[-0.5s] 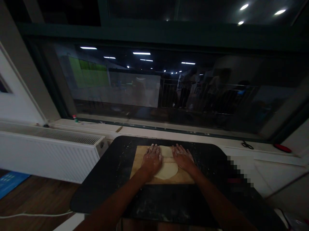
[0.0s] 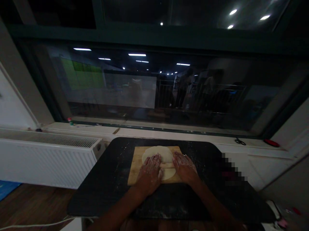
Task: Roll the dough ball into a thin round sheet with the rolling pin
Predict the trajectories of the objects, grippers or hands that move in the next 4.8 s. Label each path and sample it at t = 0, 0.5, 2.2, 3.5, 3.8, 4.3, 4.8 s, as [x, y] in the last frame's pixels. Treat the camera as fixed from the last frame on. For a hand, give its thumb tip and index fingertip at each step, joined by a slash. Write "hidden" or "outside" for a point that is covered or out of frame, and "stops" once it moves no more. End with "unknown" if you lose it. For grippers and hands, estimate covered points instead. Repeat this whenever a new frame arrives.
wooden rolling pin: [167, 166] [161, 149] [168, 160] [165, 153] [168, 160] [161, 152] [161, 153]
left hand: [162, 170]/[162, 158] [156, 139]/[154, 141] [162, 156]/[163, 147] [158, 149]/[157, 143] [161, 160]/[163, 151] [156, 153]/[155, 148] [154, 151]/[154, 146]

